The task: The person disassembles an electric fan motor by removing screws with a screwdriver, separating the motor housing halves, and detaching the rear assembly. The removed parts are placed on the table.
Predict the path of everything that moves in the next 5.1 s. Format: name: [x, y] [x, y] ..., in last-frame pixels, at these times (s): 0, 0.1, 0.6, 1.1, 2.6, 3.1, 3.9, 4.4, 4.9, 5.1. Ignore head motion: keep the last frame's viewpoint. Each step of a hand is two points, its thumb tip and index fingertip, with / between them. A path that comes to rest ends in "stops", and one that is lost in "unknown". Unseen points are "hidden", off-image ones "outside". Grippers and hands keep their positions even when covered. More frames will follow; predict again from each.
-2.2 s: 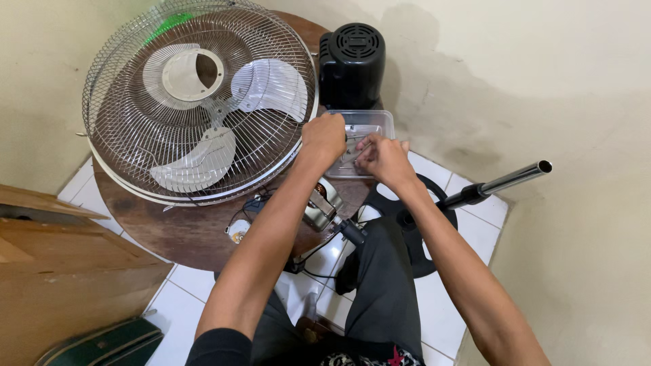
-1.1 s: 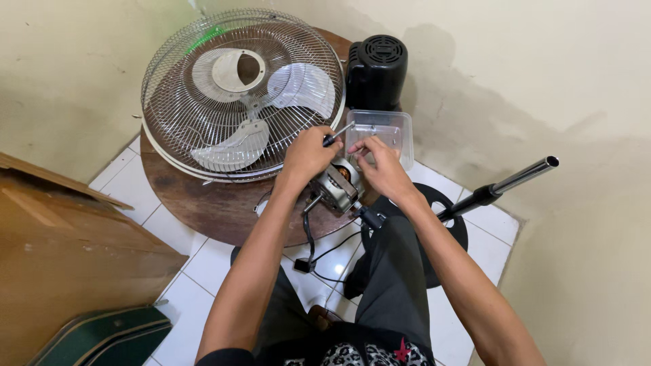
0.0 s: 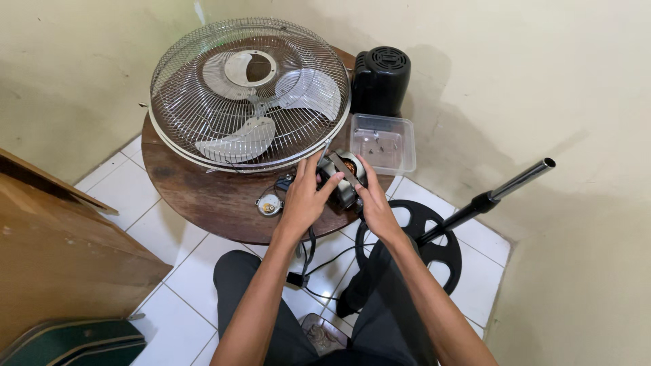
black-handled screwdriver: [323, 155] [325, 153] [332, 165] hidden [332, 204] [335, 200] [332, 205] stops
left hand: [341, 174]/[324, 149] [343, 175]/[326, 151] [345, 179]/[326, 155] [339, 213]/[342, 187] [343, 207]/[327, 200] [336, 211]/[328, 199] [333, 212]/[324, 201] [334, 208]/[336, 213] [336, 217]/[325, 206] [333, 212]/[331, 207]
right hand: [359, 186]/[358, 156] [360, 185]/[361, 155] [344, 207]/[368, 161] [362, 198]/[366, 179] [364, 184]/[362, 179] [351, 205]/[365, 180] stops

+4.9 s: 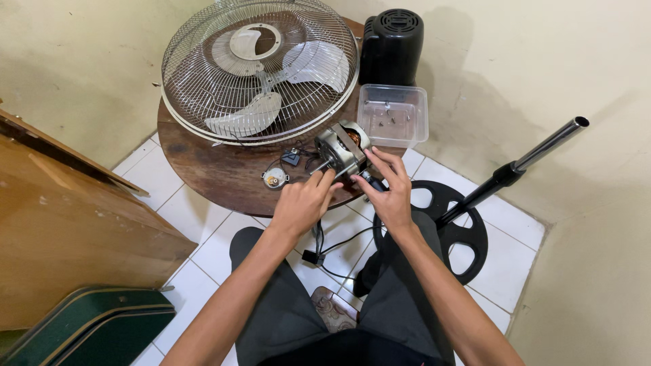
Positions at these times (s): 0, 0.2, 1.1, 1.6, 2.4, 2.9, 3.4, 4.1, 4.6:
left hand: [340, 189]/[329, 177] [336, 182]/[335, 179] [340, 186]/[328, 185] [336, 182]/[327, 173] [333, 178]/[333, 174] [340, 187]/[332, 174] [335, 175]/[337, 172] [334, 175]/[330, 163] [333, 177]/[335, 169]
right hand: [354, 180]/[368, 150] [354, 180]/[368, 150] [355, 178]/[368, 150] [376, 161]/[371, 152] [374, 162]/[370, 152] [374, 162]/[371, 149] [373, 163]/[371, 151] [366, 162]/[370, 151] [367, 164]/[370, 149]

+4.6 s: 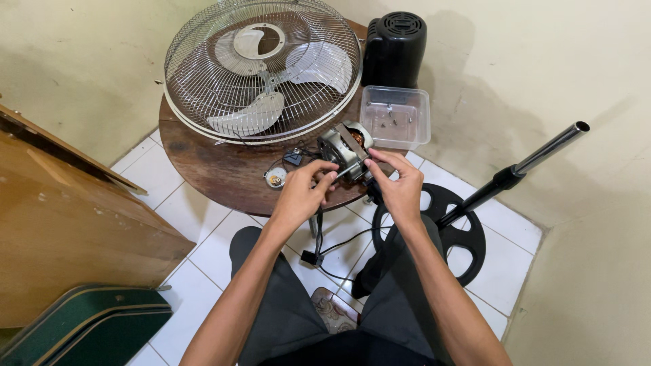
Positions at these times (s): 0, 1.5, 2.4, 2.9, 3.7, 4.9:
black-handled screwdriver: [340, 175] [335, 178] [331, 181] [354, 175] [349, 173] [375, 112]
left hand: [335, 176]/[337, 167] [343, 185]/[333, 175] [334, 189]/[325, 178] [363, 173]/[359, 165] [352, 176]/[346, 165] [379, 119]/[378, 115]
right hand: [369, 163]/[372, 148] [376, 163]/[375, 155] [374, 161]/[372, 153] [374, 162]/[372, 153] [380, 154]/[376, 145] [396, 130]/[403, 117]

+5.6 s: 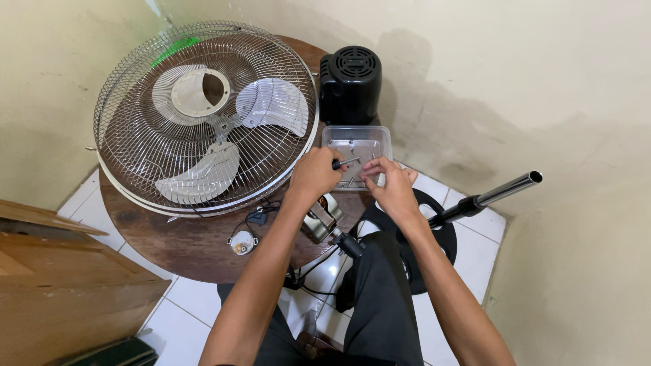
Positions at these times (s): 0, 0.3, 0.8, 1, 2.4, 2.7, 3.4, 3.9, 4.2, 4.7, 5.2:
metal fan motor: [322, 218] [322, 218] [312, 201] [313, 202] [308, 218] [309, 212] [320, 214] [311, 217] [304, 222] [302, 219] [305, 213]
black-handled screwdriver: [341, 164] [335, 141] [292, 163] [272, 185] [280, 211] [283, 204] [307, 202] [289, 207] [277, 218] [279, 207] [282, 213]
left hand: [338, 173]/[343, 168] [345, 143]/[344, 137] [303, 167]/[303, 160] [281, 191]/[282, 185] [297, 220]/[291, 205] [300, 212]/[299, 196] [319, 219]/[321, 205] [306, 220]/[306, 209] [296, 230]/[295, 219] [301, 217]/[296, 208] [299, 222]/[293, 204]
right hand: [364, 179]/[366, 167] [356, 180]/[359, 168] [296, 221]/[314, 173] [300, 216]/[338, 169] [311, 193]/[321, 195] [313, 188]/[320, 184] [343, 250]/[345, 197] [347, 239]/[337, 192] [346, 231]/[329, 195] [343, 220]/[334, 194] [304, 247]/[302, 241]

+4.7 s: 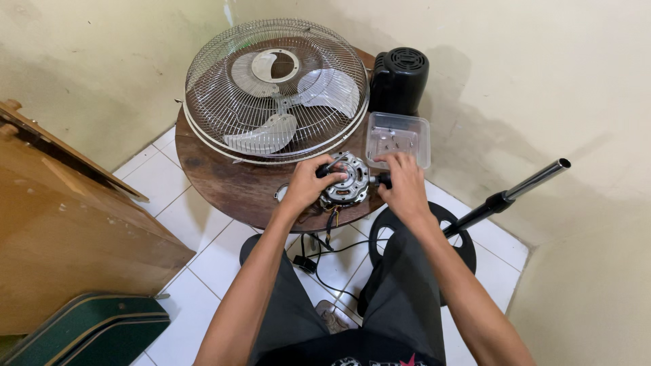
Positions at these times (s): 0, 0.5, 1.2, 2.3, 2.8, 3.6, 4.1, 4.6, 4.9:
metal fan motor: [346, 180] [348, 177] [352, 176] [345, 179] [342, 176] [336, 168] [331, 166] [330, 169] [328, 173]
black-handled screwdriver: [328, 167] [330, 171] [339, 162] [309, 163] [306, 163] [301, 156] [296, 156] [294, 161] [295, 171]
left hand: [345, 178]/[341, 171] [344, 180]/[340, 166] [350, 169]/[344, 151] [320, 161]/[323, 166] [317, 158]/[321, 165] [314, 150]/[314, 164] [312, 155]/[308, 163] [307, 163]/[308, 166] [308, 173]/[310, 173]
right hand: [382, 186]/[378, 159] [341, 210]/[339, 207] [351, 197]/[369, 189] [347, 189]/[364, 173] [344, 173]/[351, 154] [350, 161]/[343, 165] [347, 156]/[347, 167] [346, 161]/[350, 163] [344, 161]/[365, 152]

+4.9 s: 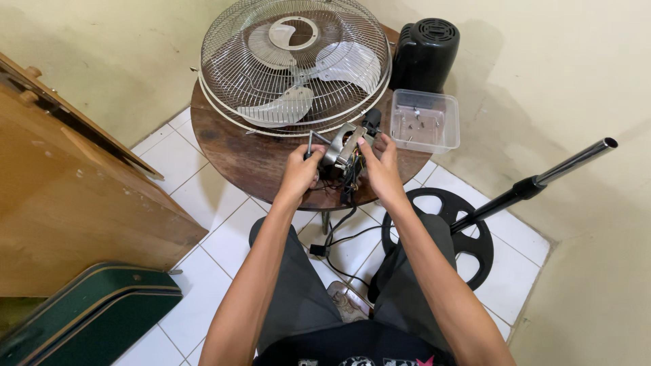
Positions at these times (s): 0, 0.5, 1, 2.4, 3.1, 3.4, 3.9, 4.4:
black-handled screwdriver: [309, 147] [310, 151] [316, 155] [363, 168] [362, 172] [361, 171] [363, 176] [335, 167]
left hand: [322, 150]/[324, 150] [320, 153]/[325, 152] [329, 156]/[330, 152] [335, 175]/[339, 159] [345, 192]/[343, 189] [347, 189]/[344, 185] [332, 169]/[332, 156] [325, 173]/[335, 160]
right hand: [361, 138]/[384, 130] [341, 169]/[371, 131] [347, 175]/[359, 127] [379, 182]/[360, 155] [377, 191]/[364, 167] [374, 185]/[365, 165] [369, 182]/[360, 166] [332, 178]/[345, 164]

